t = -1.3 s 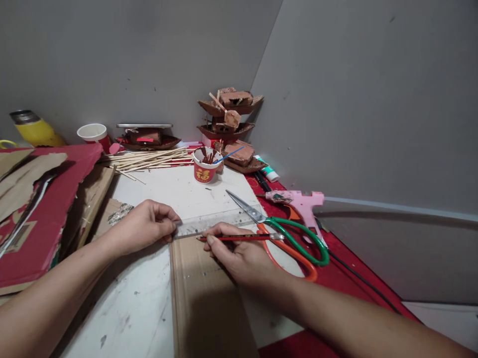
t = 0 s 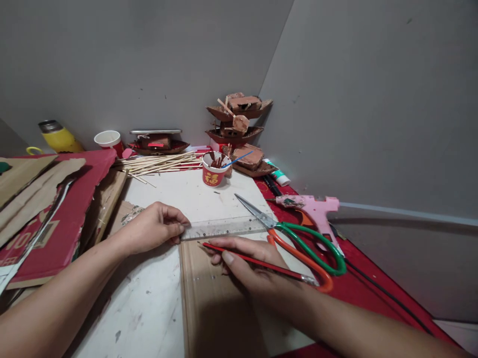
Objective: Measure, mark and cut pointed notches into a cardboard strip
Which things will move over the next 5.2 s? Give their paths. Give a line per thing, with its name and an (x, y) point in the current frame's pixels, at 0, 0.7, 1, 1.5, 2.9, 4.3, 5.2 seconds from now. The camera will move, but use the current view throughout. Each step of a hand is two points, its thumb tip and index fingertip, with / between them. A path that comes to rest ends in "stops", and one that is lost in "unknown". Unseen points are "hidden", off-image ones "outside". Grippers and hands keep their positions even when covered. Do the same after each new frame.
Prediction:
red and black pencil: (258, 263) (248, 263) (249, 264) (248, 262) stops

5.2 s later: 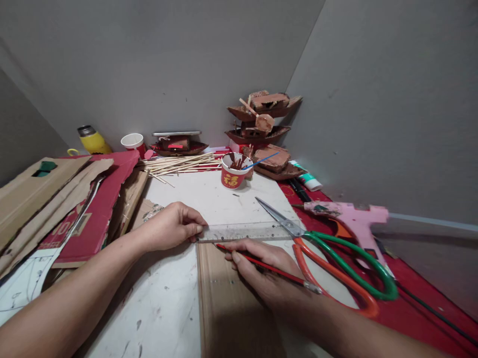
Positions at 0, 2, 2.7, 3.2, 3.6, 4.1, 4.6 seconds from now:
clear plastic ruler: (246, 233) (288, 224) (283, 223) (281, 225) stops
red and black pencil: (267, 267) (363, 266) (361, 247) (322, 253) (299, 264) (287, 260) (286, 261)
left hand: (205, 229)/(207, 239) (251, 227)/(242, 228) (247, 227)/(241, 230) (244, 227)/(240, 229) (241, 227)/(241, 232) stops
right hand: (233, 253)/(218, 250) (296, 242)/(287, 245) (299, 229)/(290, 242) (280, 244)/(272, 249) (263, 254)/(245, 249) (254, 251)/(239, 246) (255, 250)/(239, 245)

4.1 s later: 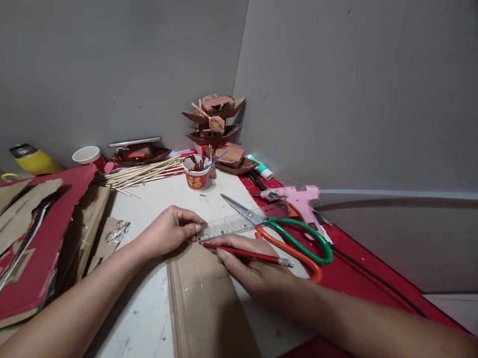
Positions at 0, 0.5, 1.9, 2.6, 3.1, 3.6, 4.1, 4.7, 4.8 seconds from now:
clear plastic ruler: (241, 222) (241, 222) (240, 222) (232, 203) (243, 218) (225, 253) (226, 260) stops
red and black pencil: (246, 254) (246, 255) (249, 253) (311, 269) (366, 273) (376, 278) (356, 274) (356, 278) (374, 266)
left hand: (206, 230)/(209, 237) (206, 230)/(208, 238) (209, 230)/(209, 233) (205, 214)/(199, 215) (211, 234)/(205, 232) (181, 269)/(181, 271) (175, 268)/(181, 266) stops
right hand: (219, 251)/(206, 249) (219, 251)/(206, 249) (220, 250)/(205, 247) (256, 254)/(240, 241) (285, 249)/(275, 238) (283, 247)/(273, 247) (274, 252)/(263, 247) (275, 255)/(263, 252) (281, 242)/(270, 237)

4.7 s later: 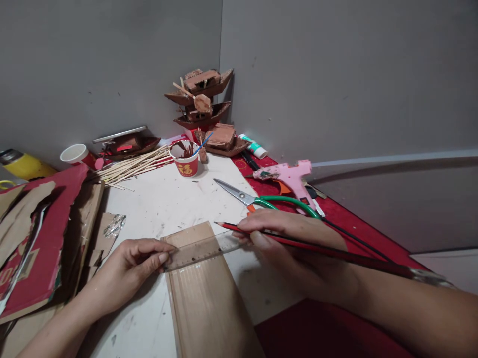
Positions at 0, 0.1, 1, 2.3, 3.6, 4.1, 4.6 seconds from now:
red and black pencil: (325, 250) (341, 237) (259, 201) hidden hidden hidden (318, 271)
right hand: (255, 235)/(240, 234) (260, 222)/(247, 219) (243, 205)/(238, 188) unknown

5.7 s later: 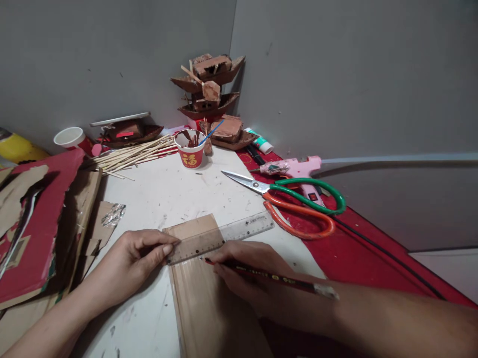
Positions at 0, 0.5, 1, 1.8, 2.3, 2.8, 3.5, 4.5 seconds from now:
red and black pencil: (269, 276) (262, 276) (263, 275) (292, 286) (249, 287) (255, 285) (249, 280) (247, 276)
right hand: (219, 267)/(210, 274) (216, 268)/(209, 279) (215, 269)/(211, 275) (229, 275)/(209, 271) (202, 277)/(198, 286) (208, 275)/(203, 286) (207, 274)/(202, 283) (208, 273)/(204, 281)

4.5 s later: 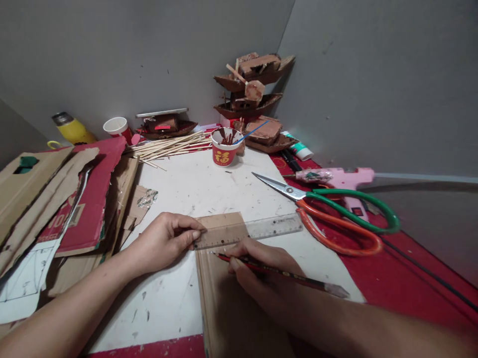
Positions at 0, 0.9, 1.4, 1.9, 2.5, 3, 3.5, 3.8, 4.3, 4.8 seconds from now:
clear plastic ruler: (247, 232) (247, 230) (247, 230) (247, 227) (288, 221) (285, 219) (284, 222) (290, 227) (288, 228) (288, 224)
red and black pencil: (278, 272) (276, 271) (275, 269) (340, 263) outside outside (472, 304) (469, 305) (469, 301) (465, 303)
left hand: (200, 234)/(209, 241) (200, 233)/(210, 241) (201, 234)/(210, 240) (201, 235)/(207, 236) (247, 233)/(243, 238) (244, 227)/(242, 229) (242, 229)/(243, 231) (246, 229)/(247, 233) (242, 226)/(244, 228) (245, 228)/(251, 231)
right hand: (236, 262)/(231, 269) (237, 261)/(232, 270) (237, 260)/(232, 268) (263, 239)/(250, 238) (365, 263)/(385, 266) (345, 255)/(347, 260) (341, 258)/(342, 260) (338, 255)/(338, 254) stops

